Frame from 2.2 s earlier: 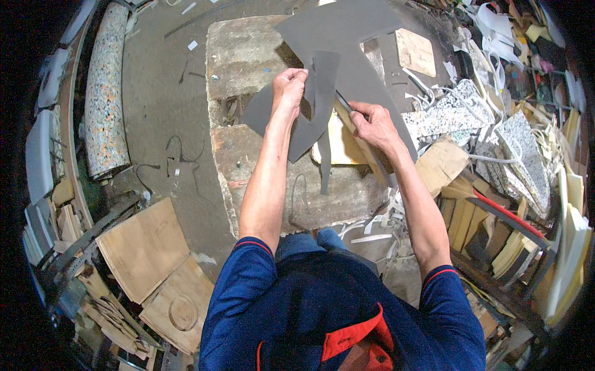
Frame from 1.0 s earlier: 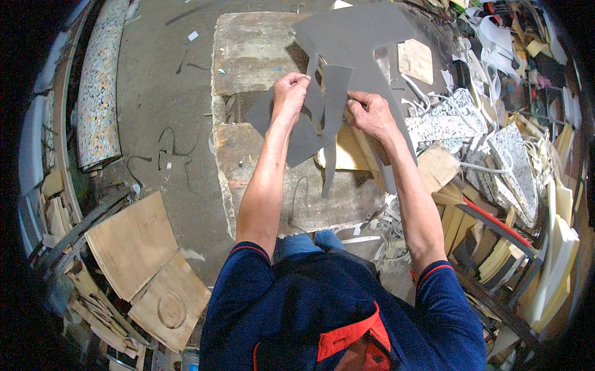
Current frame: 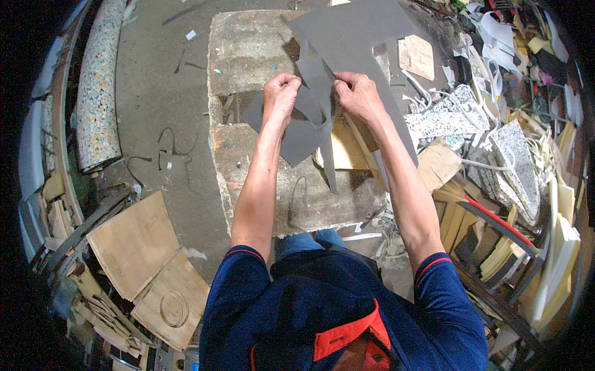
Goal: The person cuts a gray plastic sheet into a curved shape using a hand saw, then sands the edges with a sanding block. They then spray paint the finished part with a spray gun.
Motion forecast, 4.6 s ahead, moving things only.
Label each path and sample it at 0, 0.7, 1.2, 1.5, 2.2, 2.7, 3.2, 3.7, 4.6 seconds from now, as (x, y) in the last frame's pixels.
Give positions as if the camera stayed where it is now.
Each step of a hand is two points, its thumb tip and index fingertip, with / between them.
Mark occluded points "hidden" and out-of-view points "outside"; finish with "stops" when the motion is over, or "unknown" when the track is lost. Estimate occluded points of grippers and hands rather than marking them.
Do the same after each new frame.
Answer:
long knife with wooden handle: (330, 71) (295, 65) (438, 72) (453, 157) (420, 181) (426, 176) (425, 166) (410, 152) (407, 156)
gray sheet offcut: (301, 134) (295, 135) (245, 128) (265, 192) (327, 222) (348, 228) stops
left hand: (298, 80)/(300, 82) (276, 80)/(277, 83) (200, 134)/(200, 132) (269, 226)/(267, 223) (332, 201)/(313, 194) (379, 179)/(379, 181) (372, 197)/(372, 194) (400, 170)/(395, 167) (402, 165)/(398, 163)
right hand: (340, 82)/(335, 74) (295, 47)/(291, 49) (437, 83)/(427, 78) (452, 166)/(446, 160) (428, 208)/(426, 199) (440, 200)/(437, 191) (445, 167)/(439, 159) (428, 148)/(421, 140) (426, 151)/(419, 142)

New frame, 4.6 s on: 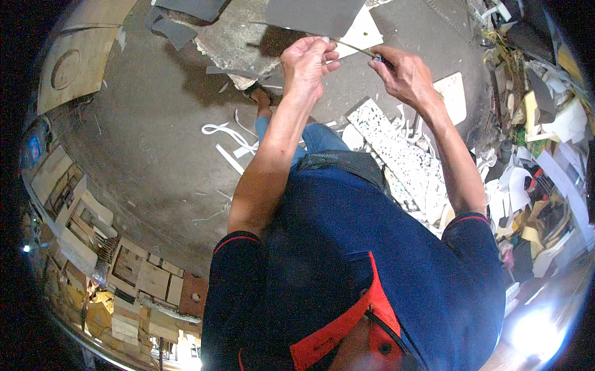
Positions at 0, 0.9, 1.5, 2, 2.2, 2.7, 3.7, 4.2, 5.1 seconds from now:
long knife with wooden handle: (342, 43) (312, 33) (315, 35) (315, 38) (342, 25) (320, 43) (344, 37) (343, 40) (394, 76)
left hand: (325, 38)/(323, 40) (314, 63)/(315, 65) (275, 38)/(278, 38) (273, 29)/(276, 30) (280, 23)/(281, 25) (277, 24)/(276, 24) (262, 35)/(265, 33) (282, 27)/(285, 28) (238, 56)/(241, 56)
right hand: (372, 62)/(374, 51) (350, 55)/(360, 51) (359, 64)/(365, 54) (372, 86)/(371, 64) (373, 87)/(380, 64) (362, 91)/(359, 71) (397, 83)/(390, 60) (391, 69)/(389, 51) (443, 109)/(439, 89)

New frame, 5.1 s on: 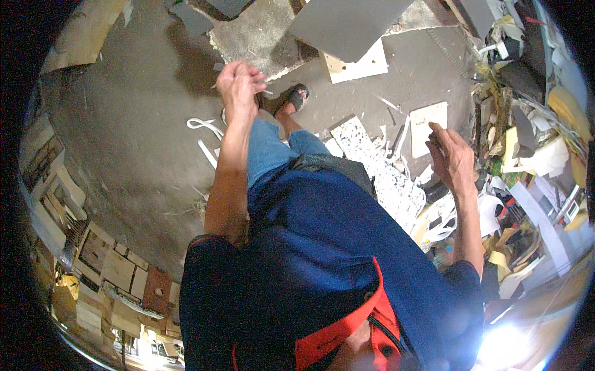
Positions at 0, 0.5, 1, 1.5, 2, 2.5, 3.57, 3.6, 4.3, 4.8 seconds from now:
long knife with wooden handle: (392, 106) (365, 72) (373, 84) (389, 98) (388, 161) (434, 135) (466, 82) (467, 81) (495, 21) (475, 7)
left hand: (250, 59)/(251, 59) (313, 49)/(314, 52) (315, 48)/(315, 52) (206, 21)/(190, 21) (366, 22)/outside outside (480, 15)/outside (482, 17)/outside outside outside
right hand: (431, 142)/(431, 124) (398, 107)/(399, 90) (405, 113)/(405, 96) (413, 154)/(421, 139) (374, 196)/(382, 193) (426, 166)/(430, 164) (463, 100)/(463, 98) (463, 99)/(463, 98) (491, 34)/(489, 32) (476, 5)/(476, 10)

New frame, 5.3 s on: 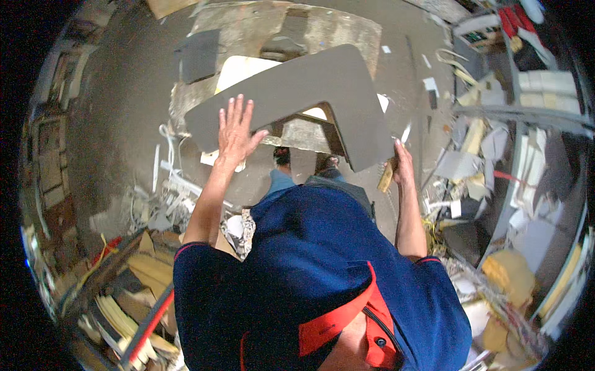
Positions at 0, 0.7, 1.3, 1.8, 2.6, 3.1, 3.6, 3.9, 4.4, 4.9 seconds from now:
long knife with wooden handle: (402, 141) (461, 84) (463, 109) (430, 114) (405, 107) (395, 92) (338, 79) stops
L-shaped gray-faced foam panel: (302, 83) (297, 68) (304, 57) (269, 70) (297, 71) (304, 70) (296, 68) (300, 71) stops
left hand: (260, 132)/(245, 101) (279, 107)/(275, 66) (286, 77)/(281, 54) (277, 69)/(259, 77) (319, 58)/(275, 76) (293, 63)/(271, 67) (281, 55)/(260, 61) (284, 56)/(261, 63) (281, 58)/(266, 61) (281, 58)/(260, 63)
right hand: (396, 140)/(392, 145) (448, 97)/(435, 112) (444, 122)/(433, 121) (418, 135)/(413, 131) (410, 141)/(410, 127) (413, 140)/(411, 121) (379, 119)/(366, 93) (377, 120)/(362, 95) (374, 118)/(360, 93) (373, 115)/(359, 92)

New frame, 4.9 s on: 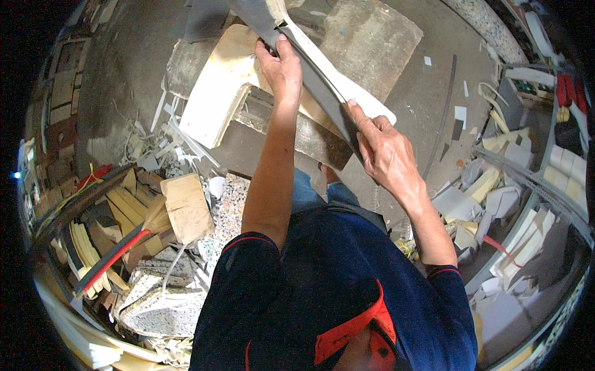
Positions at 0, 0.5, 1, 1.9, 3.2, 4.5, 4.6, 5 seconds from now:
long knife with wooden handle: (327, 80) (329, 83) (335, 94) (367, 139) (188, 163) (187, 151) (184, 152) (180, 140)
L-shaped gray-faced foam panel: (303, 61) (304, 64) (313, 76) (321, 87) (282, 44) (290, 51) stops
thin gray trimming strip: hidden hidden hidden hidden hidden (347, 41) (342, 65) (440, 153)
left hand: (280, 38)/(260, 38) (281, 37)/(261, 38) (277, 36)/(263, 36) (273, 36)/(260, 32) (201, 156)/(218, 141) (203, 148)/(220, 137) (200, 148)/(217, 137) (198, 135)/(215, 125)
right hand: (362, 137)/(353, 104) (363, 139)/(354, 105) (370, 149)/(360, 113) (393, 193)/(388, 163) (294, 31)/(297, 26) (346, 24)/(336, 21) (369, 37)/(358, 32) (490, 147)/(487, 131)

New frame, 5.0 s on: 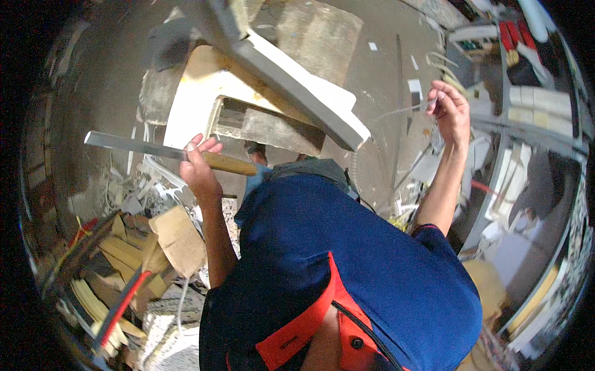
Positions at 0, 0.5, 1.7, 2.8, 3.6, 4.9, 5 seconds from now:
long knife with wooden handle: (172, 153) (168, 150) (144, 175) (149, 160) (160, 142) (366, 140) (365, 140)
thin gray trimming strip: hidden hidden (260, 32) (267, 22) hidden hidden hidden
left hand: (189, 144)/(201, 135) (188, 142)/(200, 136) (155, 164)/(168, 155) (161, 149)/(174, 142) (174, 124)/(191, 116) (340, 139)/(302, 120) (343, 135)/(303, 117)
right hand: (440, 93)/(434, 82) (326, 50)/(324, 43) (272, 25)/(275, 23) (284, 15)/(291, 20) (446, 86)/(446, 95) (386, 182)/(387, 168) (385, 184)/(386, 169)

